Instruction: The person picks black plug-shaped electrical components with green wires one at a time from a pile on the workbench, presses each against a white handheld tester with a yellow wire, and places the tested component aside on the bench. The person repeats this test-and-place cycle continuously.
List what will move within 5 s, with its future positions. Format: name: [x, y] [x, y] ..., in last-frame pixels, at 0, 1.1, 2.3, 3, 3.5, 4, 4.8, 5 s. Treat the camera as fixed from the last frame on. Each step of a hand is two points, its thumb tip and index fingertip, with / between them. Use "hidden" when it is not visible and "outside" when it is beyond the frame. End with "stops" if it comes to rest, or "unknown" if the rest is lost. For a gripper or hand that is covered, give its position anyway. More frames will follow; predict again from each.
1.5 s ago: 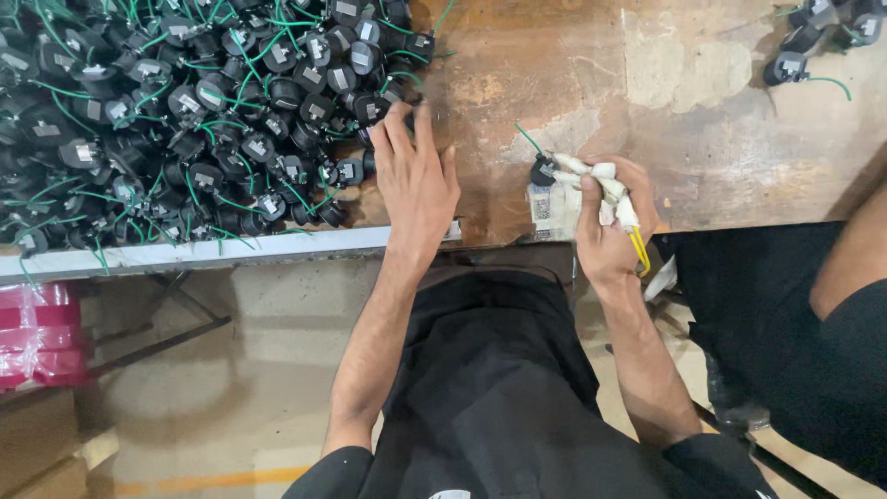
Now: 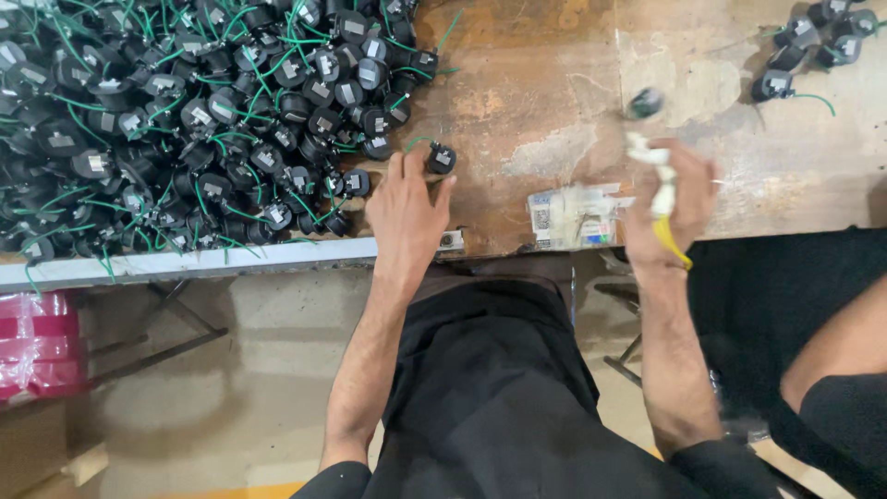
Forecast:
white handheld tester with yellow wire: [660, 172] [596, 196] [606, 193] [639, 189] [649, 187] [597, 186] [604, 175] [551, 219]
black component with green wire: [439, 159] [545, 178] [545, 178] hidden hidden hidden hidden hidden
black component with green wire: hidden [439, 184] [824, 5] stops
black component with green wire: hidden hidden hidden [390, 137] [546, 168] stops
left hand: [450, 182]/[423, 151] [449, 198]/[423, 178] [408, 162]/[390, 109] [397, 178]/[392, 133] [547, 191]/[530, 155] [435, 201]/[410, 177] [431, 205]/[406, 183] [441, 213]/[417, 179]
right hand: [641, 169]/[648, 160] [587, 190]/[594, 183] [592, 186]/[600, 176] [632, 183]/[641, 177] [633, 184]/[648, 173] [579, 178]/[590, 172] [586, 175]/[599, 164] [573, 196]/[572, 190]

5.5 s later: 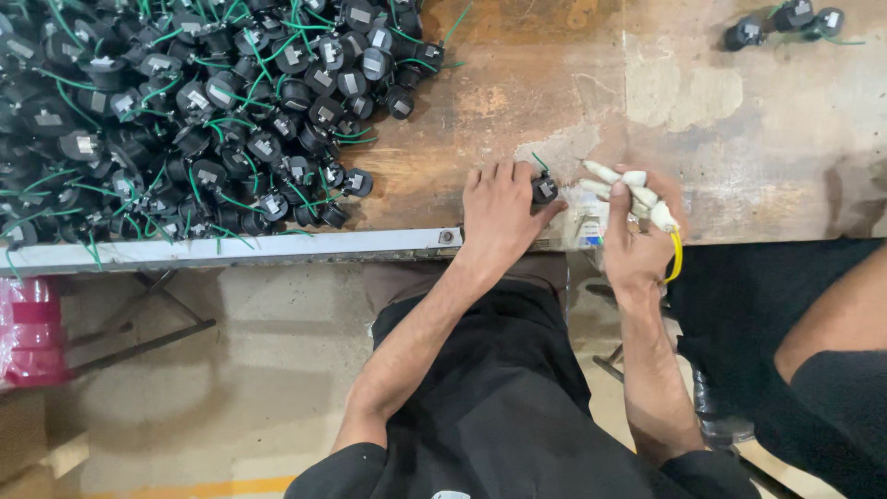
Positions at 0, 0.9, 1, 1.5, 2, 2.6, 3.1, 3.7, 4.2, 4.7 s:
white handheld tester with yellow wire: [633, 190] [622, 180] [653, 166] [611, 198] [585, 198] [648, 180] [649, 185] [681, 187] [616, 202] [588, 197]
black component with green wire: [543, 190] [619, 136] [671, 110] [766, 69] [766, 69] [766, 69] hidden hidden hidden hidden
black component with green wire: hidden [423, 144] [437, 158] [531, 181] [530, 181] [530, 181] hidden hidden hidden hidden
black component with green wire: hidden hidden hidden hidden hidden hidden [502, 162] [510, 194] [801, 5] [801, 5]
left hand: [558, 208]/[527, 176] [437, 152]/[420, 131] [452, 162]/[436, 145] [524, 195]/[504, 183] [417, 132]/[399, 67] [422, 107]/[407, 69] [490, 189]/[522, 163] [504, 212]/[502, 177] [495, 210]/[481, 198] [417, 187]/[404, 165]
right hand: [619, 185]/[631, 175] [613, 175]/[622, 165] [635, 165]/[646, 156] [603, 191]/[612, 182] [574, 191]/[580, 181] [637, 175]/[651, 167] [638, 180]/[653, 170] [669, 177]/[693, 169] [605, 199]/[620, 191] [579, 191]/[590, 182]

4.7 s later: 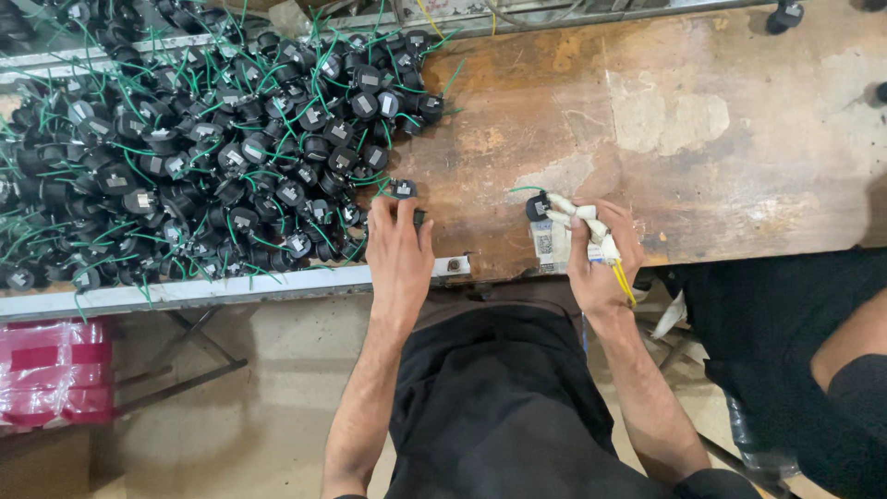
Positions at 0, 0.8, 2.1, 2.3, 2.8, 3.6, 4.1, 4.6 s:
white handheld tester with yellow wire: [588, 222] [663, 210] [662, 211] [625, 216] [586, 234] [627, 226] [750, 244] [623, 222]
black component with green wire: [416, 218] [562, 200] [864, 73] [864, 73] [864, 73] hidden hidden hidden
black component with green wire: [402, 190] [402, 190] [561, 200] [555, 201] [553, 199] hidden hidden hidden
black component with green wire: hidden hidden hidden hidden hidden [558, 204] [562, 205] [758, 102]
left hand: [428, 223]/[415, 203] [554, 218]/[549, 198] [567, 220]/[551, 199] [497, 189]/[480, 175] [443, 158]/[427, 112] [514, 192]/[497, 175] [568, 225]/[557, 190] [469, 154]/[435, 92]
right hand: [579, 217]/[587, 208] [649, 202]/[662, 196] [650, 205]/[664, 195] [615, 213]/[626, 205] [576, 234]/[580, 225] [615, 221]/[627, 214] [735, 231]/[751, 234] [610, 217]/[619, 209]

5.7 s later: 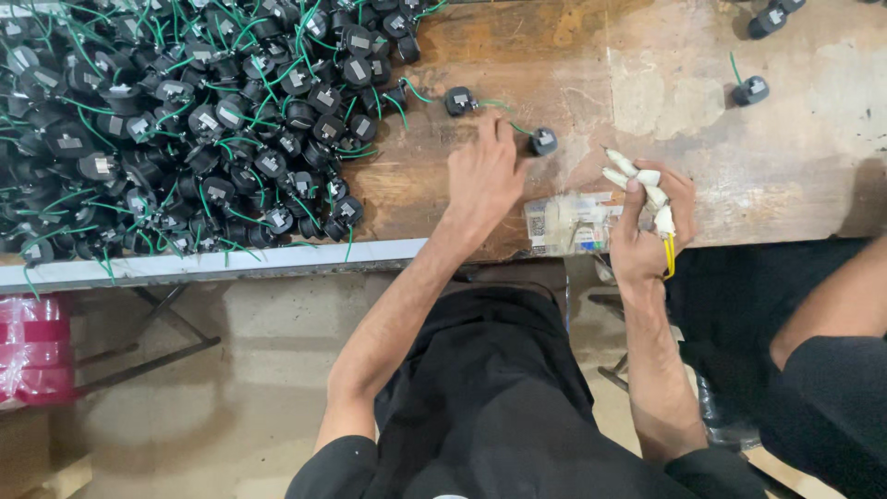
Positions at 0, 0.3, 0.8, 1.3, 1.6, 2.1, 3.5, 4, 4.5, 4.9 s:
white handheld tester with yellow wire: [644, 186] [677, 187] [639, 194] [606, 200] [593, 199] [591, 197] [597, 197] [587, 197] [587, 196] [629, 179]
black component with green wire: [542, 141] [570, 147] [545, 180] [718, 94] stops
black component with green wire: [459, 101] [459, 101] [459, 101] [459, 103] [459, 136] [453, 157] [540, 183] [540, 183] [540, 183] [612, 146]
black component with green wire: hidden hidden hidden [400, 100] [400, 100] [400, 100] [400, 100] [429, 138] [457, 174] [471, 176]
left hand: [532, 155]/[508, 124] [590, 172]/[568, 118] [550, 198]/[536, 155] [450, 134]/[453, 72] [469, 151]/[450, 126] [463, 172]/[442, 148] [478, 159]/[455, 130] [425, 131]/[425, 98] [464, 163]/[456, 143] [486, 186]/[439, 122]
right hand: [637, 180]/[647, 175] [666, 179]/[686, 170] [628, 191]/[646, 181] [594, 193]/[603, 187] [583, 193]/[592, 185] [580, 192]/[592, 183] [587, 191]/[594, 184] [578, 193]/[588, 185] [579, 191]/[589, 184] [622, 175]/[627, 165]

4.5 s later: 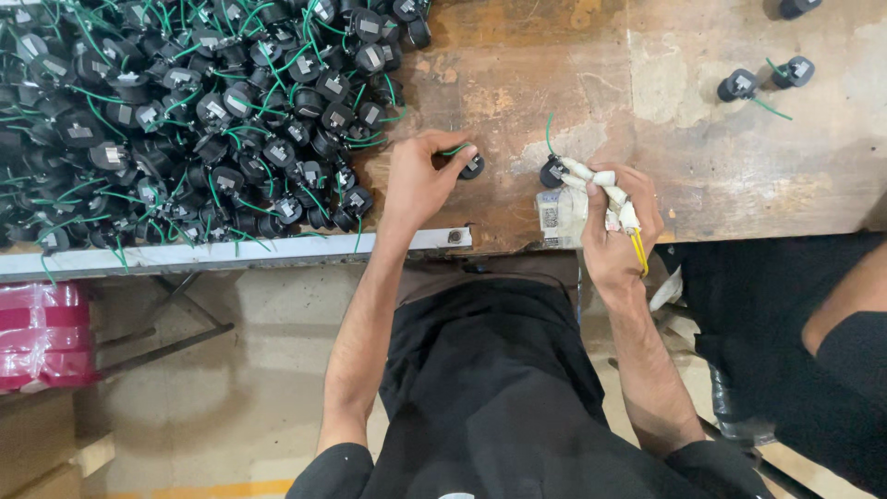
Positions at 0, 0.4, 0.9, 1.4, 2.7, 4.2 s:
white handheld tester with yellow wire: [603, 187] [647, 169] [633, 190] [600, 193] [590, 218] [601, 182]
black component with green wire: [553, 172] [630, 135] [746, 97] stops
black component with green wire: [468, 164] [483, 166] [552, 174] [552, 174] [552, 171] [725, 90]
black component with green wire: hidden hidden hidden hidden [451, 159] [698, 81]
left hand: [475, 152]/[468, 131] [498, 175]/[451, 110] [515, 217]/[483, 161] [340, 249]/[295, 229] [457, 189]/[435, 162] [453, 185]/[444, 182]
right hand: [595, 182]/[605, 174] [640, 164]/[646, 155] [621, 185]/[633, 178] [594, 187]/[603, 181] [583, 210]/[589, 207] [586, 178]/[600, 166]

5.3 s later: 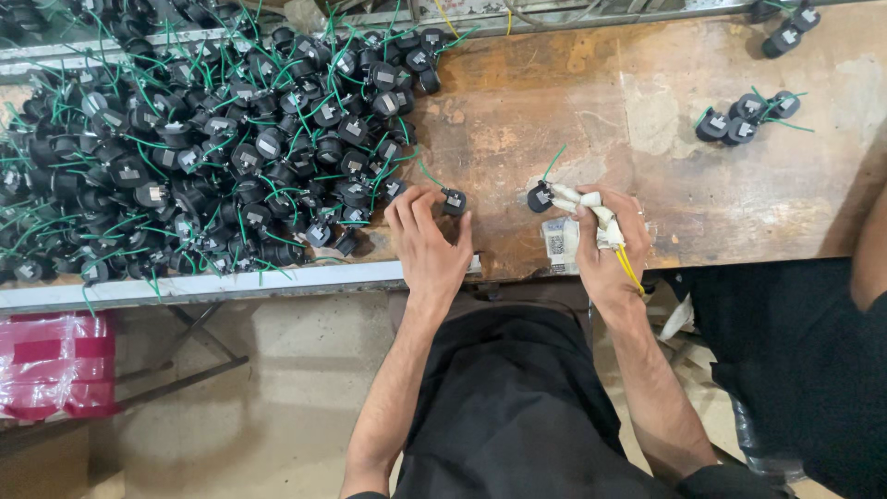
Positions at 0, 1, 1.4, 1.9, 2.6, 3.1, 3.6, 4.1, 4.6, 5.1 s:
white handheld tester with yellow wire: [590, 209] [639, 210] [601, 214] [595, 212] [555, 237] [630, 211] [601, 214] [597, 209] [599, 211] [659, 203]
black component with green wire: [453, 202] [550, 199] [550, 200] [550, 200] [552, 195] [698, 140] stops
black component with green wire: hidden [409, 211] [409, 212] [433, 226] [438, 215] [548, 201] [545, 200] [545, 200] [596, 173] [685, 141]
black component with green wire: hidden [392, 192] [392, 192] [392, 192] [392, 192] [392, 192] [393, 193] [431, 204] [441, 199] [550, 192]
left hand: [466, 217]/[438, 197] [549, 220]/[538, 184] [424, 228]/[415, 200] [443, 234]/[434, 217] [442, 233]/[428, 222] [536, 221]/[529, 211] [397, 229]/[391, 184] [443, 227]/[437, 207] [453, 219]/[441, 197] [560, 206]/[541, 185]
right hand: [581, 206]/[588, 197] [628, 204]/[637, 196] [592, 209]/[600, 202] [590, 214]/[594, 200] [569, 220]/[571, 213] [620, 207]/[627, 196] [591, 210]/[595, 201] [590, 207]/[593, 196] [601, 208]/[600, 195] [647, 201]/[658, 189]

